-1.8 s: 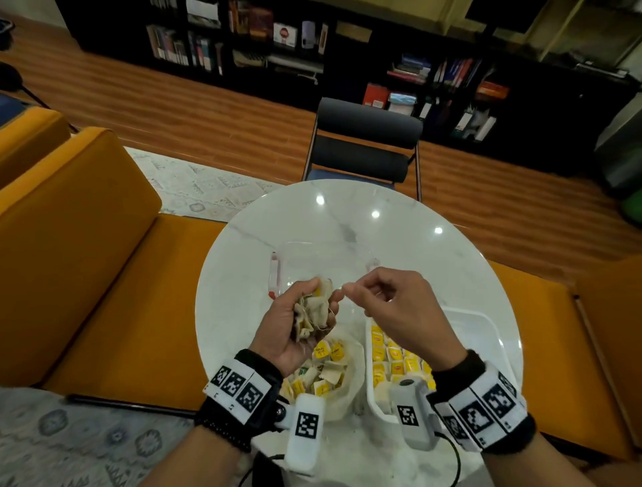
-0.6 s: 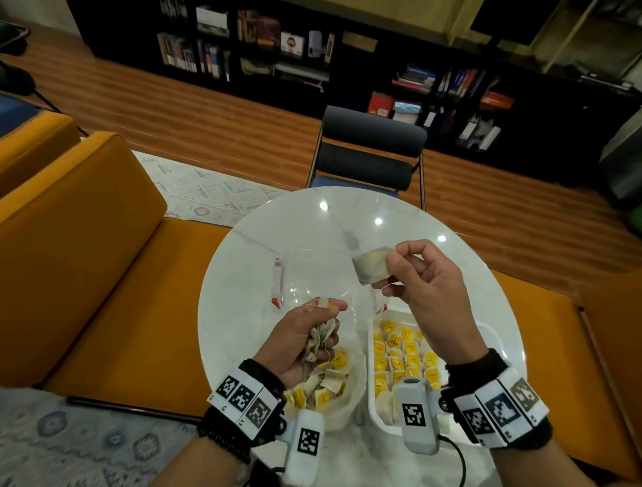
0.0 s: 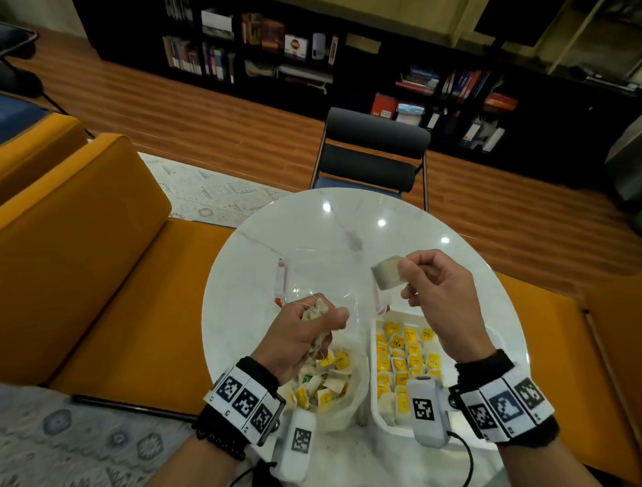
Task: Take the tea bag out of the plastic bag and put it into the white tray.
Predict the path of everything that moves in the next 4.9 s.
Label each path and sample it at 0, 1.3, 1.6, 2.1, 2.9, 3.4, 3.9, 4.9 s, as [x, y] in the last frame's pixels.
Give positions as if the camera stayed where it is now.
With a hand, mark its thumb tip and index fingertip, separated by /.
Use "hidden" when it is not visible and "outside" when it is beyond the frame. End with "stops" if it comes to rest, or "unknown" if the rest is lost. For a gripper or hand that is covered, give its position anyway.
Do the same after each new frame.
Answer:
bunch of tea bags: [317, 323] [375, 289] [415, 297] [429, 339] [421, 330] [406, 325] [386, 337] [426, 321]
tea bag with yellow tag: [388, 273] [412, 294] [486, 294] [456, 338] [444, 338] stops
left hand: [350, 309]/[335, 321] [403, 282]/[405, 279] [445, 288]/[439, 297] [452, 332]/[455, 335] [445, 319]/[446, 329] [437, 300]/[432, 311] [410, 306]/[406, 316] [466, 331]/[452, 315]
right hand: [406, 262]/[403, 265] [414, 293]/[411, 297] [486, 295]/[488, 302] [453, 339]/[471, 347] [454, 321]/[460, 323] [446, 321]/[439, 323] [492, 273]/[475, 259] [548, 261]/[534, 239]

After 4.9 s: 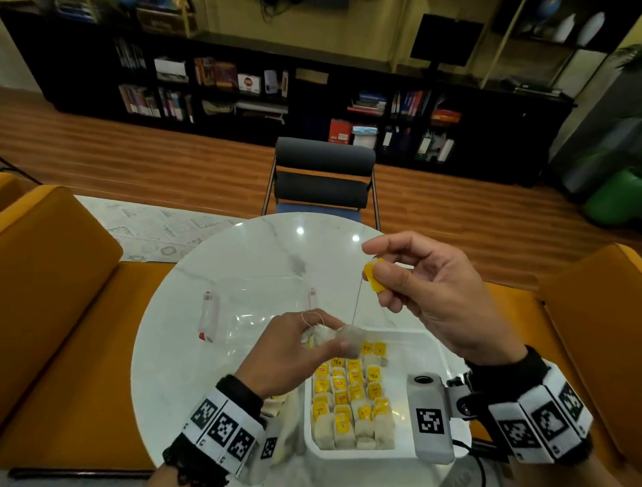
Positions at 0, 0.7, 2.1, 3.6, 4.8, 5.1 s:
bunch of tea bags: [317, 338] [347, 321] hidden [310, 375] [311, 370] [306, 373]
tea bag with yellow tag: [349, 339] [374, 318] [375, 339] [388, 367] stops
tea bag with yellow tag: hidden hidden hidden hidden [343, 331] [334, 320]
left hand: [353, 343]/[344, 329] [376, 322]/[374, 328] [371, 332]/[365, 366] [316, 331]/[337, 345] [323, 318]/[349, 334] [337, 334]/[341, 325]
right hand: [379, 269]/[367, 250] [413, 273]/[400, 253] [387, 336]/[379, 333] [384, 362]/[399, 359] [341, 312]/[342, 318] [355, 294]/[353, 294]

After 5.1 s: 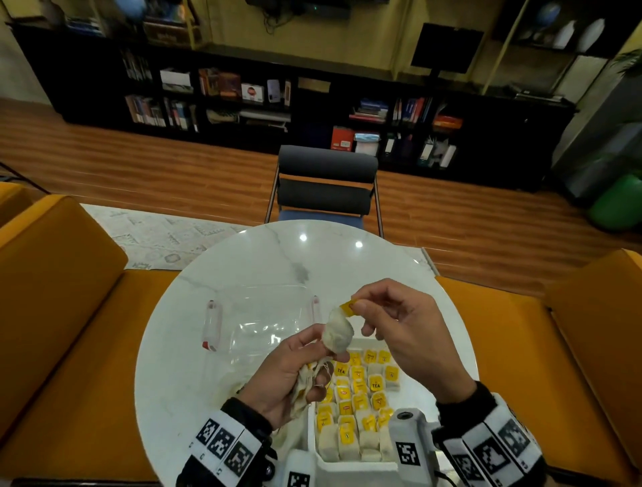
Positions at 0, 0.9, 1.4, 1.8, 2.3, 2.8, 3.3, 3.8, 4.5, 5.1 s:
bunch of tea bags: [309, 384] [328, 319] [316, 327] [323, 328] [343, 322] [390, 331] [416, 343] [370, 358] [313, 376] [306, 367]
tea bag with yellow tag: [337, 330] [360, 313] [346, 298] [358, 307] [380, 307] [427, 321] [456, 337] [402, 386] [394, 390] hidden
left hand: [340, 344]/[344, 335] [362, 304]/[362, 307] [342, 283]/[343, 284] [357, 294]/[360, 287] [379, 298]/[377, 303] [423, 313]/[423, 319] [450, 326]/[448, 326] [378, 336]/[380, 340] [311, 323]/[329, 338] [312, 336]/[324, 332]
right hand: [358, 304]/[355, 304] [369, 293]/[358, 287] [352, 318]/[355, 283] [367, 310]/[364, 310] [393, 307]/[390, 300] [442, 323]/[440, 298] [452, 336]/[448, 341] [400, 394]/[415, 393] [391, 386]/[405, 392] [320, 364]/[327, 377]

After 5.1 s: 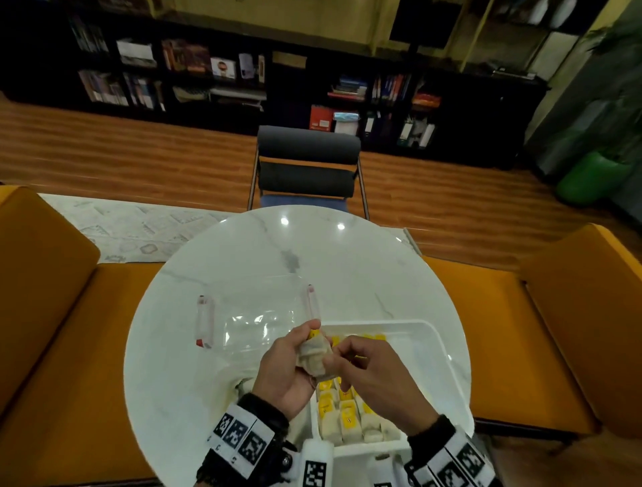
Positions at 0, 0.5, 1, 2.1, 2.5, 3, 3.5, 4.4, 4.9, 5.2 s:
bunch of tea bags: [308, 359] [322, 367] [364, 334] [346, 374] [341, 375] [332, 357] [299, 353] [327, 328] [323, 350] [320, 361]
tea bag with yellow tag: [317, 351] [344, 344] [397, 326] [399, 391] stops
tea bag with yellow tag: hidden hidden hidden hidden hidden [345, 352] [346, 354] [368, 327] [411, 393] [403, 405]
left hand: [313, 328]/[324, 323] [327, 325]/[337, 336] [394, 320]/[389, 330] [353, 337]/[354, 347] [342, 341]/[352, 340] [333, 332]/[336, 323] [301, 335]/[316, 328] [355, 315]/[361, 323] [356, 348]/[357, 352] [335, 354]/[333, 348]
right hand: [325, 357]/[333, 370] [348, 344]/[362, 354] [400, 337]/[402, 329] [394, 397]/[413, 399] [401, 380]/[414, 384] [347, 361]/[358, 377] [344, 354]/[351, 376] [363, 332]/[361, 337] [414, 394]/[422, 398] [409, 414]/[415, 412]

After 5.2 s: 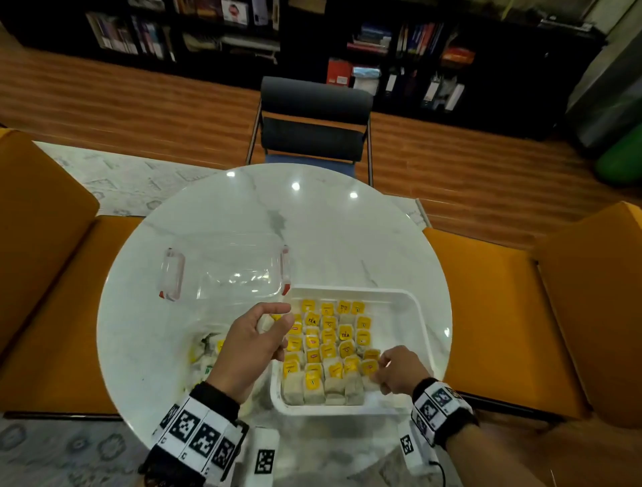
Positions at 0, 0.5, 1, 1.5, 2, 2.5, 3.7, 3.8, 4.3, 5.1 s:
bunch of tea bags: [276, 321] [276, 331] [283, 334] [292, 321] [276, 276] hidden hidden hidden [307, 334] hidden
tea bag with yellow tag: hidden [288, 325] [301, 319] [331, 279] [322, 266] [324, 269] [386, 351] [382, 373] [374, 380] [372, 381]
left hand: [292, 315]/[292, 310] [282, 308]/[297, 300] [293, 302]/[311, 298] [309, 313]/[321, 310] [315, 262]/[314, 268] [317, 267]/[319, 272] [344, 304]/[343, 302] [336, 306]/[337, 301] [307, 298]/[328, 304] [279, 309]/[292, 289]
right hand: [376, 381]/[382, 380] [357, 340]/[385, 345] [294, 312]/[306, 314] [338, 273]/[325, 265] [338, 269]/[341, 242] [330, 273]/[332, 274] [388, 349]/[391, 352] [388, 372]/[390, 374] [371, 386]/[386, 374] [296, 300]/[302, 317]

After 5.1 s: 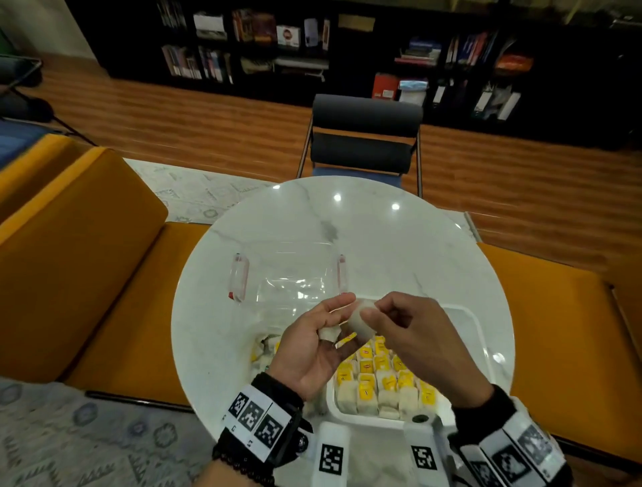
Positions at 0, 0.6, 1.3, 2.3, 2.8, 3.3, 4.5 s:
plain beige tea bag: [362, 319] [373, 303] [391, 297] [437, 325] [430, 323] hidden hidden
plain beige tea bag: [329, 333] hidden hidden hidden [339, 326] [377, 332] [401, 316]
left hand: [345, 315]/[356, 298] [364, 302]/[367, 291] [389, 285]/[391, 293] [370, 308]/[382, 319] [326, 276]/[358, 296] [385, 307]/[405, 306] [399, 315]/[399, 312]
right hand: [364, 308]/[370, 325] [378, 290]/[369, 309] [391, 304]/[389, 299] [442, 322]/[439, 324] [436, 321]/[438, 322] [387, 344]/[367, 314] [414, 295]/[409, 300]

